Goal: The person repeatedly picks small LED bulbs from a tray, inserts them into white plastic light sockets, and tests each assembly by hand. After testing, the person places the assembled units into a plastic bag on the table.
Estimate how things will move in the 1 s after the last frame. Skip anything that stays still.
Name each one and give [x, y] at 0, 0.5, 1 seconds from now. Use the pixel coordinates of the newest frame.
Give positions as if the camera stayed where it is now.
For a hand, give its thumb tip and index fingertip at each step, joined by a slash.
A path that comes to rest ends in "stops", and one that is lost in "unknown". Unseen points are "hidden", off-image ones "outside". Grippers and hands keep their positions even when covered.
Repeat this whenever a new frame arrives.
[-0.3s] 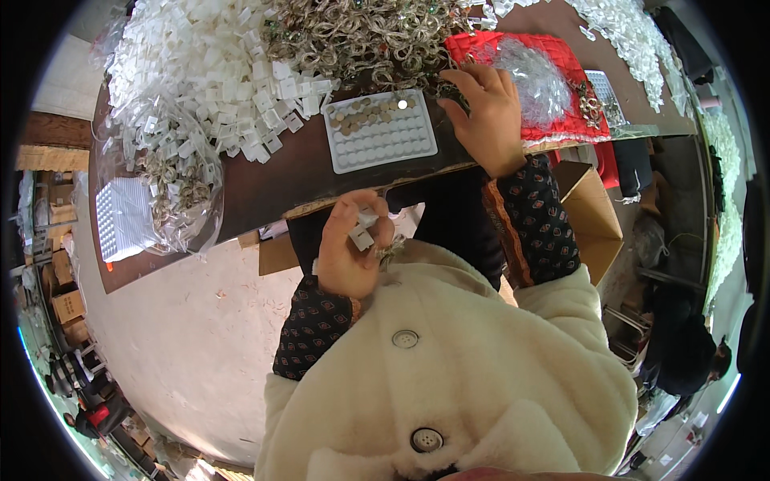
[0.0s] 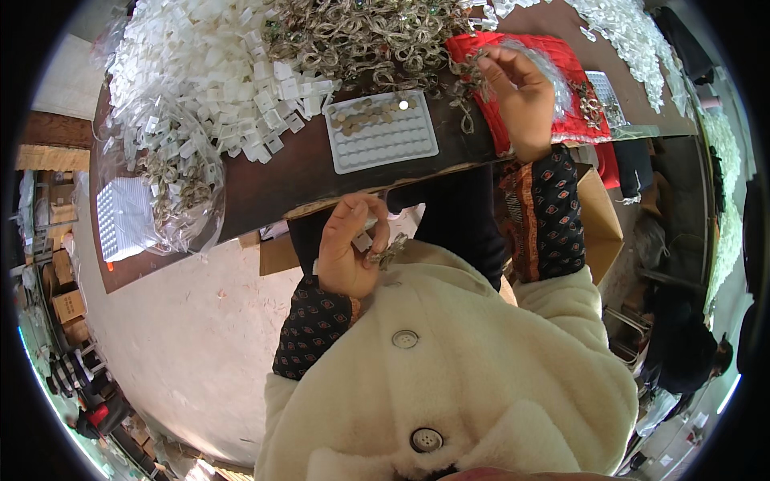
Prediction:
metal bracelet watch: [470, 70] [481, 49] [447, 104]
left hand: [353, 207]/[368, 202] [356, 210]/[370, 208] [365, 220]/[371, 212]
right hand: [481, 64]/[483, 57] [502, 44]/[501, 33] [474, 88]/[470, 74]

